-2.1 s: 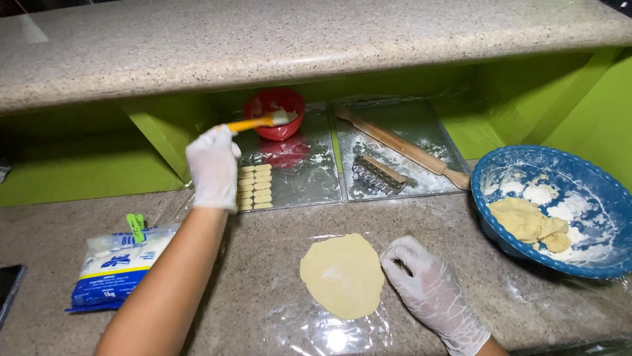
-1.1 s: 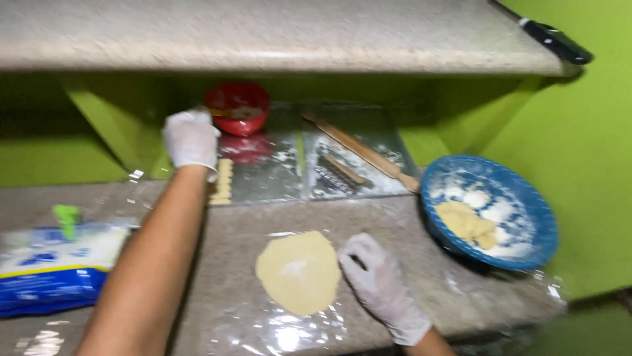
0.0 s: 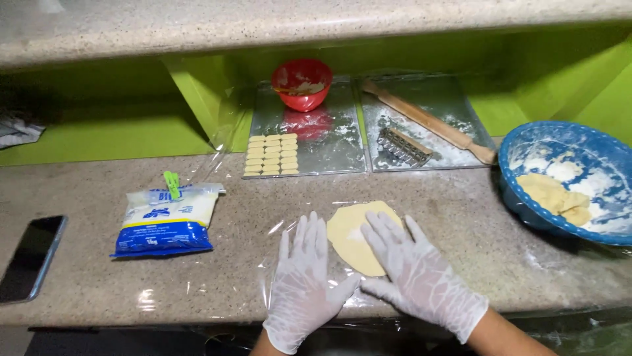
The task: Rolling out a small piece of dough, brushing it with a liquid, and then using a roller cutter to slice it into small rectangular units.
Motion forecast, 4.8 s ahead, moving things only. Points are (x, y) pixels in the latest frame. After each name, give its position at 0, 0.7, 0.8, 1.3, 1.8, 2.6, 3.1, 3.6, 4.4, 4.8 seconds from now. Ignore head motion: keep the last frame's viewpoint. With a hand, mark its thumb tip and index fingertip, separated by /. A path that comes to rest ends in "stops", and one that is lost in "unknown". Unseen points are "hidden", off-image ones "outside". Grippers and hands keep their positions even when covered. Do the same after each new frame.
left hand: (358, 277)/(320, 221) (331, 277)/(319, 218) (330, 275)/(317, 215) (323, 277)/(315, 216) (332, 265)/(315, 215) (334, 284)/(345, 242) (333, 284)/(345, 244) (328, 283)/(343, 244) (320, 258)/(314, 218) (306, 255)/(309, 217)
right hand: (360, 286)/(364, 227) (339, 288)/(335, 227) (348, 263)/(357, 207) (333, 281)/(342, 223) (332, 258)/(341, 219) (356, 322)/(350, 252) (371, 246)/(395, 190) (371, 244)/(397, 191) (333, 253)/(351, 198) (321, 316)/(322, 244)

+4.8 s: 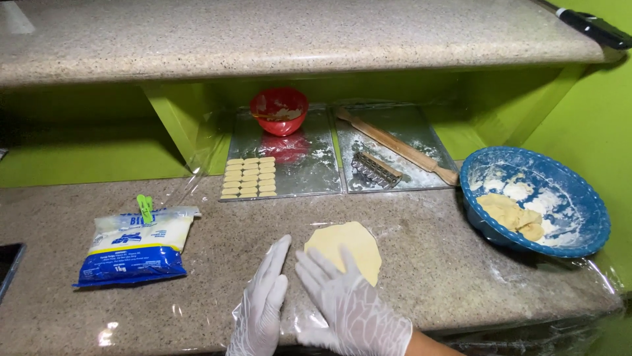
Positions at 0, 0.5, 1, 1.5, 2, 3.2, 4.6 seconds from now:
left hand: (282, 277)/(285, 240) (287, 280)/(290, 243) (292, 281)/(293, 246) (315, 291)/(307, 251) (345, 337)/(348, 297) (346, 308)/(326, 253) (351, 279)/(338, 235)
right hand: (298, 341)/(298, 266) (339, 348)/(346, 266) (302, 329)/(309, 264) (339, 333)/(350, 267) (383, 333)/(354, 290) (330, 299)/(323, 242) (342, 268)/(350, 220)

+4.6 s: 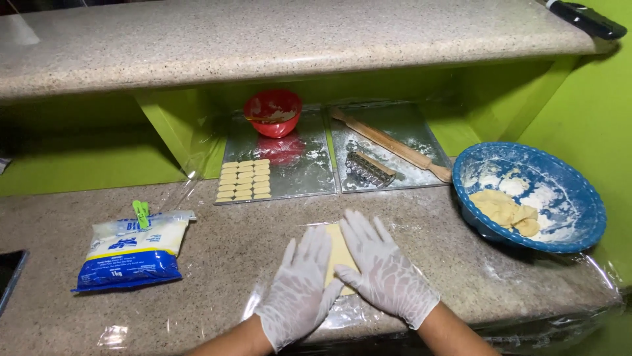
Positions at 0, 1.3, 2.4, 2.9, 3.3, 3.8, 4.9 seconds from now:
flat round dough sheet: (339, 257) (339, 257) (419, 232) (401, 244) (362, 217) (341, 253) (348, 253)
left hand: (343, 279)/(329, 236) (309, 285)/(276, 241) (329, 283)/(327, 251) (372, 269)/(343, 207) (349, 232)/(348, 236) (348, 294)/(341, 237) (321, 251)/(318, 227)
right hand: (332, 269)/(341, 220) (347, 239)/(350, 209) (414, 213)/(412, 218) (390, 230)/(395, 240) (381, 217)/(383, 226) (333, 297)/(333, 238) (386, 240)/(385, 211)

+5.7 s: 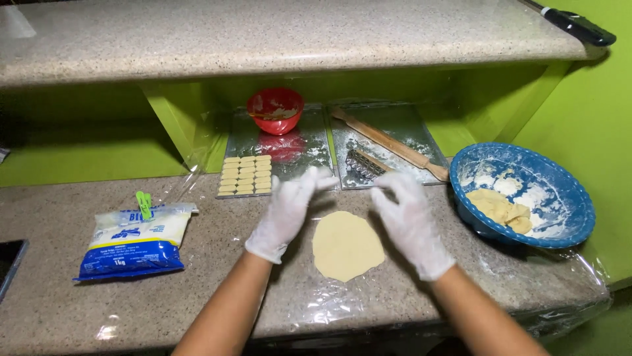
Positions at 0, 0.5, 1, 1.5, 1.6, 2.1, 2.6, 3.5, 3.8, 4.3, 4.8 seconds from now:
metal dough cutter with wooden handle: (369, 164) (374, 160) (335, 187) (348, 203) (352, 203) (402, 240) (401, 239) (397, 238) (396, 238) (383, 237) (379, 235)
left hand: (316, 169)/(336, 178) (322, 186)/(327, 185) (327, 195)/(319, 175) (346, 211)/(347, 197) (349, 216)/(349, 200) (350, 260)/(342, 234) (376, 256)/(377, 227) (372, 255)/(376, 232) (374, 258)/(375, 232) (379, 253)/(371, 241) (376, 254)/(369, 236)
right hand: (370, 197)/(370, 189) (378, 179)/(388, 173) (362, 192)/(356, 188) (348, 208)/(352, 201) (357, 214)/(359, 206) (399, 248)/(398, 231) (398, 247)/(400, 231) (400, 244)/(397, 226) (397, 247)/(397, 222) (381, 234)/(379, 225) (381, 241)/(377, 233)

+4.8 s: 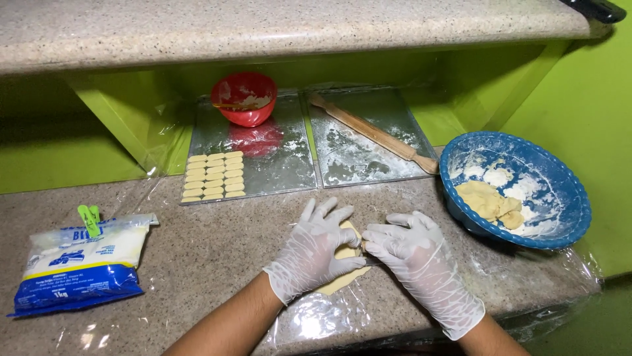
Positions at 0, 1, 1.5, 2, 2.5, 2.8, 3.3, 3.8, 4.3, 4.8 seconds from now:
metal dough cutter with wooden handle: (367, 245) (382, 252) (389, 210) (406, 215) stops
small oblong dough piece: hidden hidden hidden hidden (358, 250) (358, 250) (362, 253) (374, 276) (388, 303) (353, 226)
left hand: (364, 264)/(356, 244) (349, 256)/(354, 230) (348, 237)/(353, 224) (340, 223)/(343, 226) (342, 225)/(346, 229) (344, 225)/(345, 228) (347, 229)/(346, 228) (352, 236)/(348, 230) (353, 233)/(350, 228) (347, 225)/(353, 219)
right hand: (369, 251)/(365, 242) (390, 248)/(381, 231) (387, 221)/(387, 189) (362, 253)/(360, 205) (358, 249)/(353, 226) (357, 253)/(348, 240) (359, 250)/(367, 251) (371, 260)/(370, 251) (398, 305)/(398, 298) (357, 226)/(350, 227)

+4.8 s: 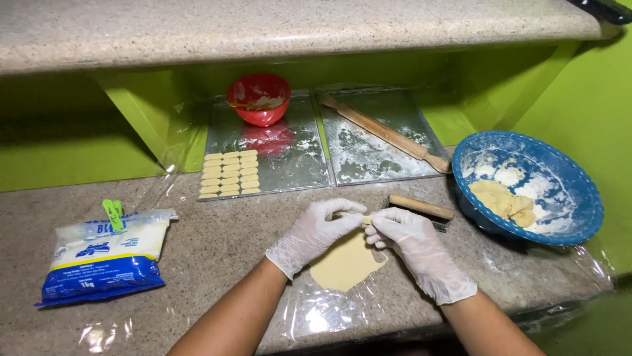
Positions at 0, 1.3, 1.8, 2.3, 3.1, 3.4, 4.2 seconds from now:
small oblong dough piece: (367, 220) (363, 220) (362, 219) (366, 219) (270, 174) (271, 178) (267, 188)
left hand: (362, 219)/(366, 214) (365, 229)/(366, 212) (362, 228)/(363, 211) (362, 251)/(362, 207) (350, 247)/(346, 209) (347, 243)/(349, 216) (345, 241)/(351, 200)
right hand: (371, 220)/(364, 221) (364, 231)/(367, 214) (375, 223)/(367, 209) (373, 224)/(372, 208) (275, 175)/(270, 168) (277, 178)/(267, 174) (271, 183)/(263, 184)

